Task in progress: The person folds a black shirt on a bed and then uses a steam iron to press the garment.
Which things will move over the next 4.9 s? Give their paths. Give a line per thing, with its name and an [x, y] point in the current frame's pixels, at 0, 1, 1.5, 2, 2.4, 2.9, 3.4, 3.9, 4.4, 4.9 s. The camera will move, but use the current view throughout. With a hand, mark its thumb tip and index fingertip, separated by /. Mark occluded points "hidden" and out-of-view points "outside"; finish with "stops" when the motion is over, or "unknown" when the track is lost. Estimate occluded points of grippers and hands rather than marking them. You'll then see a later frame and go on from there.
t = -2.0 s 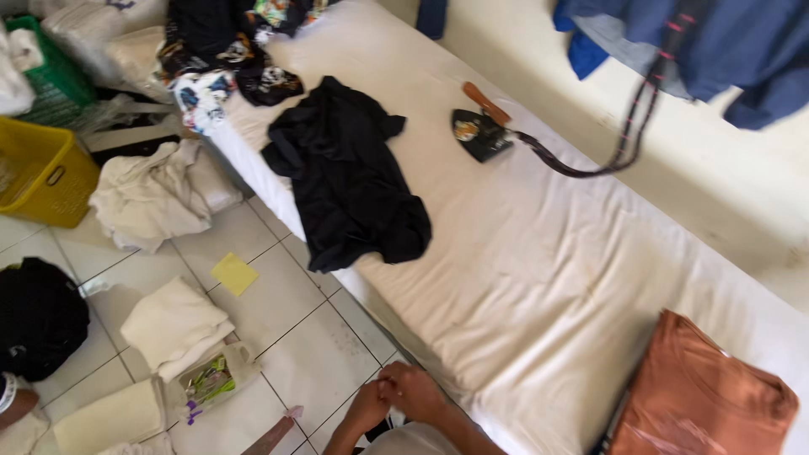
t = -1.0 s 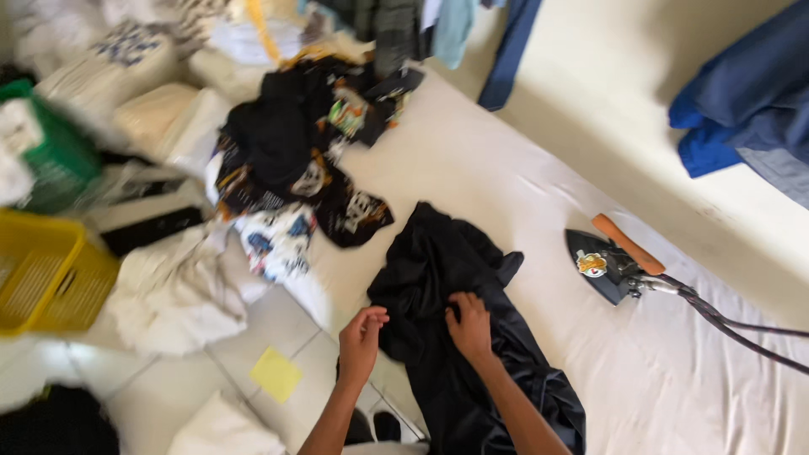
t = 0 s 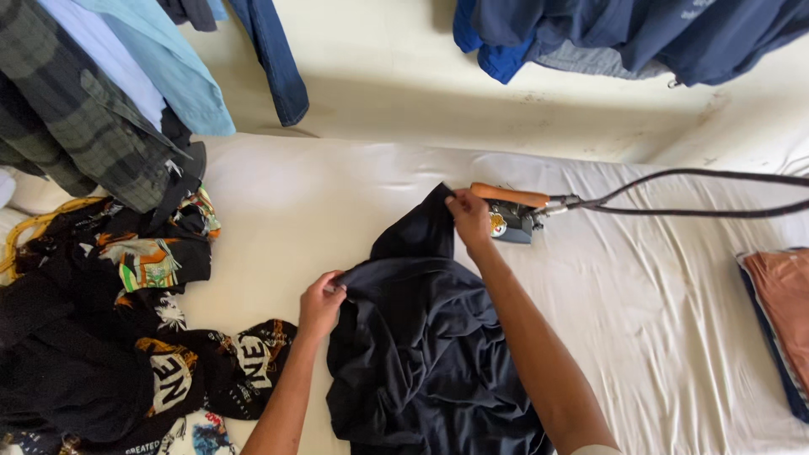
black t-shirt: [430, 348] [409, 317] [407, 318] [409, 316] [411, 294] [410, 298] [410, 298] [410, 310] [411, 314] [410, 322]
left hand: [345, 289]/[341, 272] [369, 207]/[374, 208] [369, 214]/[370, 215] [392, 199]/[381, 185] [360, 172]/[366, 173] [342, 198]/[332, 184] [355, 328]/[356, 327] [342, 396]/[341, 372] [339, 346]/[334, 327] [321, 393]/[293, 373]
right hand: [449, 198]/[451, 197] [414, 237]/[416, 233] [422, 202]/[422, 201] [419, 201]/[422, 203] [422, 196]/[425, 196] [422, 210]/[425, 194] [406, 391]/[408, 365] [362, 454]/[359, 442] outside outside

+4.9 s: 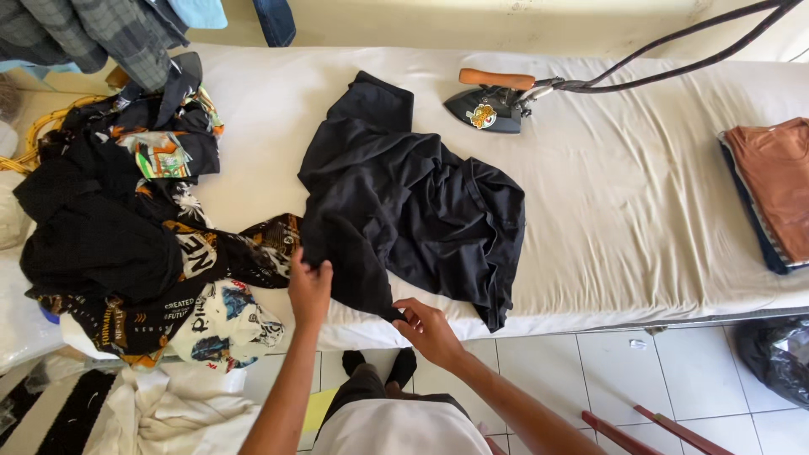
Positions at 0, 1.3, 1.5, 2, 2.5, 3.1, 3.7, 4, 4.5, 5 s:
black t-shirt: [407, 200] [401, 210] [400, 209] [399, 208] [399, 208] [403, 210] [403, 217] [403, 217] [414, 197] [430, 179]
left hand: [331, 261]/[305, 249] [378, 327]/[361, 300] [383, 324]/[363, 292] [317, 320]/[339, 307] [306, 299]/[312, 305] [327, 344]/[337, 339] [353, 242]/[364, 237] [442, 195]/[445, 192] [502, 134]/[509, 128] [528, 110]/[534, 99]
right hand: [398, 323]/[395, 307] [374, 304]/[371, 294] [382, 303]/[372, 291] [381, 307]/[378, 297] [400, 279]/[405, 282] [409, 332]/[397, 317] [488, 263]/[491, 255] [465, 272]/[474, 264] [526, 273]/[524, 261] [537, 274]/[546, 282]

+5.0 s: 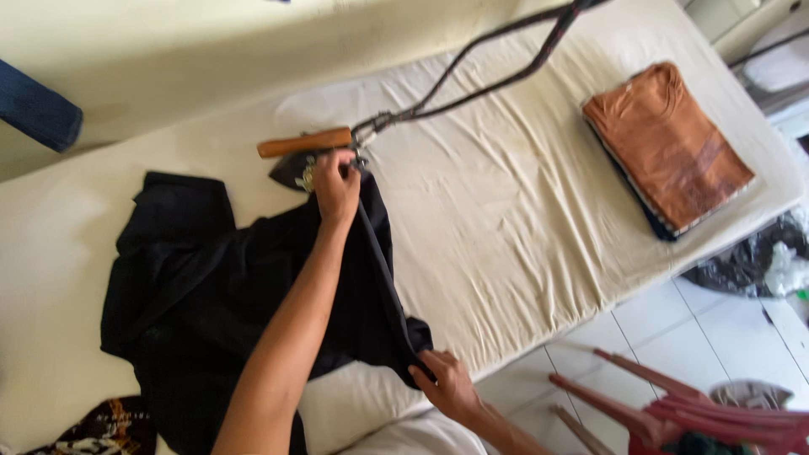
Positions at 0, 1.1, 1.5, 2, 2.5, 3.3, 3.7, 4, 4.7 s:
black t-shirt: [253, 303] [259, 317] [279, 320] [277, 317] [283, 316] [290, 316] [289, 314] [292, 312] [290, 305]
left hand: [351, 168]/[352, 156] [371, 225]/[372, 228] [367, 152]/[379, 154] [376, 202]/[370, 191] [368, 150]/[379, 147] [372, 143]/[387, 148] [367, 130]/[380, 127] [392, 143]/[387, 154] [394, 185]/[410, 171]
right hand: [412, 367]/[425, 372] [387, 444]/[388, 439] [403, 428]/[409, 416] [409, 424]/[415, 418] [422, 424]/[425, 422] [464, 402]/[454, 400] [453, 406]/[447, 406] [467, 394]/[462, 400] [476, 372]/[475, 393]

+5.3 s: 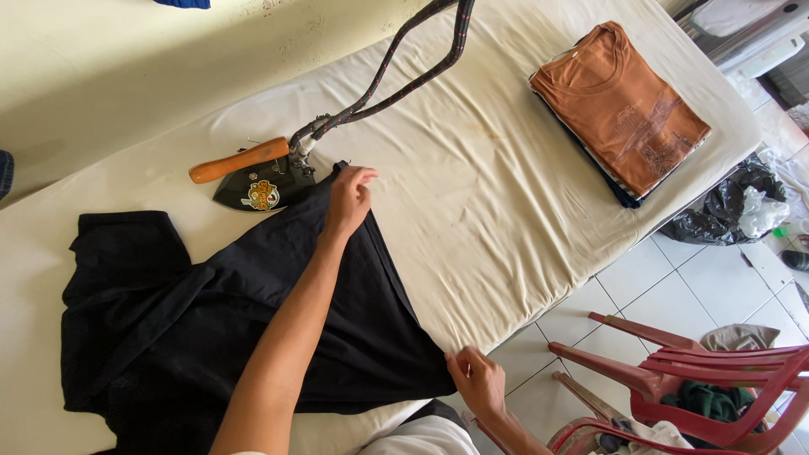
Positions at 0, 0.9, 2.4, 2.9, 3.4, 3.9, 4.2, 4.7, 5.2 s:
black t-shirt: [240, 326] [242, 318] [256, 329] [270, 338] [240, 367] [239, 361] [225, 342] [173, 326] [197, 318]
left hand: [363, 189]/[377, 176] [352, 160]/[355, 161] [345, 187]/[359, 171] [91, 368]/[60, 365] [38, 346]/[45, 340] [51, 346]/[67, 348] [55, 328]/[68, 326] [2, 314]/[7, 310] [28, 230]/[29, 235]
right hand: [450, 355]/[464, 372] [410, 325]/[418, 312] [464, 313]/[462, 312] outside outside [103, 280]/[95, 278] [103, 234]/[119, 222] [5, 173]/[11, 171] [94, 190]/[109, 178]

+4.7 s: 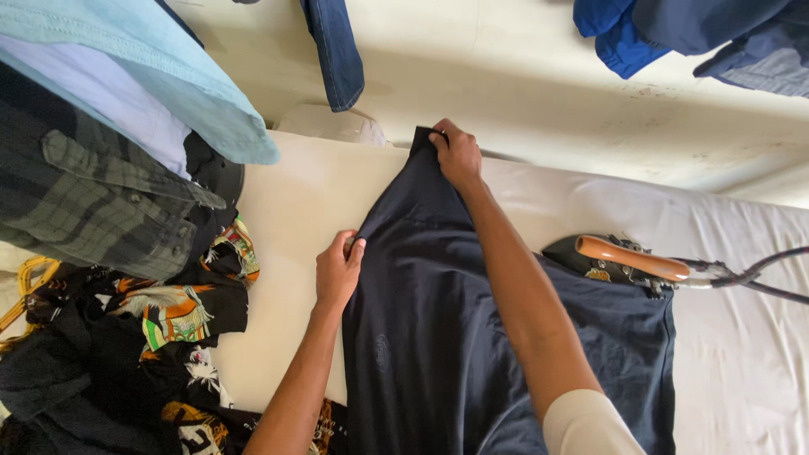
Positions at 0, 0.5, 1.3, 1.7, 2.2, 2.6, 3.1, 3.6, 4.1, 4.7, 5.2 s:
black t-shirt: [480, 354] [484, 351] [491, 339] [486, 337] [490, 340] [492, 345] [491, 354] [493, 383] [489, 401] [491, 395] [495, 404]
left hand: [361, 241]/[357, 235] [407, 182]/[393, 180] [427, 164]/[443, 149] [415, 162]/[404, 163] [413, 157]/[425, 132] [418, 168]/[410, 147] [398, 194]/[399, 172] [361, 322]/[351, 299] [349, 335]/[335, 309] [348, 369]/[332, 340] [350, 422]/[351, 410]
right hand: [432, 134]/[433, 134] [466, 181]/[475, 175] [476, 171]/[479, 168] [478, 176]/[482, 171] [483, 175]/[483, 174] [480, 169]/[483, 164] [474, 210]/[474, 197] outside outside outside outside

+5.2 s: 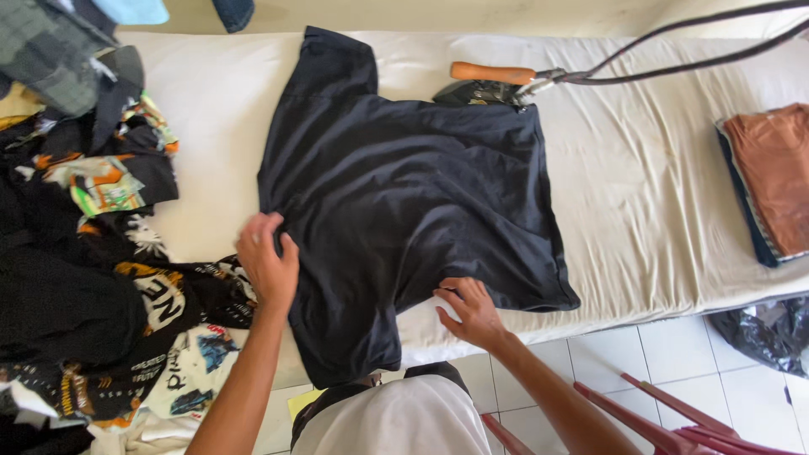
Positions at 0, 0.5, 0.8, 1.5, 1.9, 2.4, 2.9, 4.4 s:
black t-shirt: [404, 202] [409, 196] [419, 205] [425, 213] [427, 225] [420, 225] [417, 222] [408, 230]
left hand: [284, 232]/[281, 216] [388, 316]/[385, 304] [380, 323]/[378, 315] [387, 313]/[385, 298] [385, 328]/[378, 318] [316, 343]/[294, 339] [286, 320]/[274, 327] [280, 369]/[279, 369]
right hand: [438, 308]/[436, 295] [492, 301]/[489, 291] [554, 292]/[559, 289] [584, 293]/[583, 279] [600, 293]/[602, 283] [587, 308]/[587, 293] [591, 302]/[589, 290] [402, 411]/[385, 390]

